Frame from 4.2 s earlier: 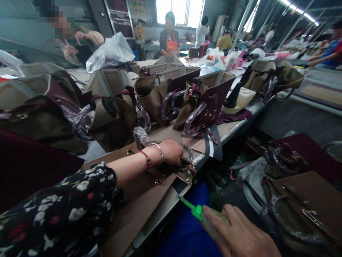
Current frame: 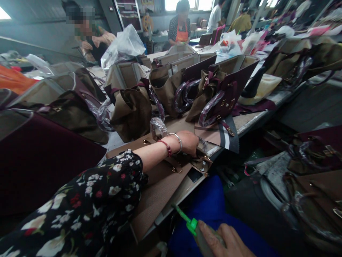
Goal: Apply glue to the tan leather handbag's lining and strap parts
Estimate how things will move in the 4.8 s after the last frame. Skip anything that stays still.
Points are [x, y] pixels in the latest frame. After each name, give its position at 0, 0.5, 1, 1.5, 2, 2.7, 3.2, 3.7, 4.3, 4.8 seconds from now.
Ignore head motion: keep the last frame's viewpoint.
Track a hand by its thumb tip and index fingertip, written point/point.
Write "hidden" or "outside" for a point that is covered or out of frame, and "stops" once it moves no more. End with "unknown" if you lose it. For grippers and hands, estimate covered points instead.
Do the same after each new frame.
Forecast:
tan leather handbag: [161, 183] [160, 182] [155, 154] [152, 154] [153, 154] [159, 144] [159, 150] [160, 159] [147, 166] [142, 171]
glue bottle with green nozzle: hidden hidden hidden [208, 203] [204, 204] [201, 184] [199, 190] [201, 188] [197, 190] [191, 203]
left hand: [196, 158]/[192, 150] [195, 155]/[191, 150] [178, 120]/[170, 120] [175, 120]/[169, 119] [174, 120]/[167, 120] [164, 116]/[147, 123] [166, 123]/[151, 130] [158, 140]/[148, 142] [150, 150]/[136, 154] [135, 156]/[120, 166]

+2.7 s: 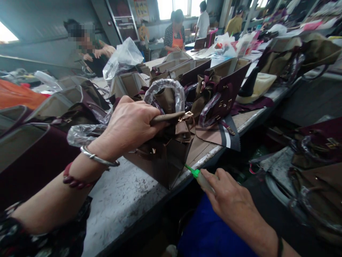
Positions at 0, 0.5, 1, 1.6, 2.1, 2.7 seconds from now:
tan leather handbag: [163, 146] [163, 152] [165, 161] [153, 167] [149, 172] [139, 177]
glue bottle with green nozzle: [205, 183] [203, 190] [205, 187] [202, 189] [197, 202] [198, 206]
left hand: [166, 121]/[151, 128] [168, 127]/[155, 134] [162, 143]/[152, 146] [155, 153]/[143, 157] [143, 158]/[129, 169] [122, 175]/[118, 178]
right hand: [208, 187]/[202, 174] [208, 192]/[201, 178] [210, 191]/[201, 179] [208, 190]/[200, 178] [204, 201]/[193, 186] [204, 204]/[194, 189]

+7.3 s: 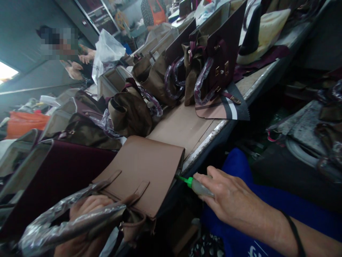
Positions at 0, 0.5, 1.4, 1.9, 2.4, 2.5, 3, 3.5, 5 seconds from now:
tan leather handbag: hidden [137, 179] [138, 182] [140, 181] [141, 182] [142, 182] [141, 180] [142, 180] [114, 151]
glue bottle with green nozzle: [201, 188] [197, 208] [179, 241] outside [198, 195] [195, 216] [185, 236] [175, 244] [211, 140]
right hand: [206, 191]/[196, 184] [205, 211]/[190, 198] [204, 235]/[178, 222] [204, 245]/[174, 231] [211, 199]/[193, 190] [209, 220]/[187, 205] [207, 234]/[179, 219] [201, 244]/[173, 229] [211, 137]/[211, 127]

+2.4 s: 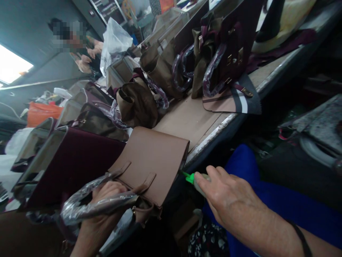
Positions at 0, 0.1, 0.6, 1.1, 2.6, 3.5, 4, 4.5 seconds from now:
tan leather handbag: [147, 170] [148, 170] [147, 168] [148, 168] [123, 138] [131, 142] [140, 148] [145, 150]
glue bottle with green nozzle: [202, 185] [198, 203] [189, 219] [179, 225] [218, 133] [207, 123] [199, 115] [199, 115]
left hand: [129, 199]/[128, 199] [131, 198]/[130, 199] [135, 195]/[134, 197] [135, 194]/[135, 198] [94, 138]/[106, 147] [109, 150]/[117, 156] [119, 157]/[126, 158] [128, 159]/[134, 168]
right hand: [215, 190]/[197, 181] [211, 208]/[191, 193] [209, 220]/[183, 205] [203, 228]/[176, 213] [218, 130]/[219, 120] unknown

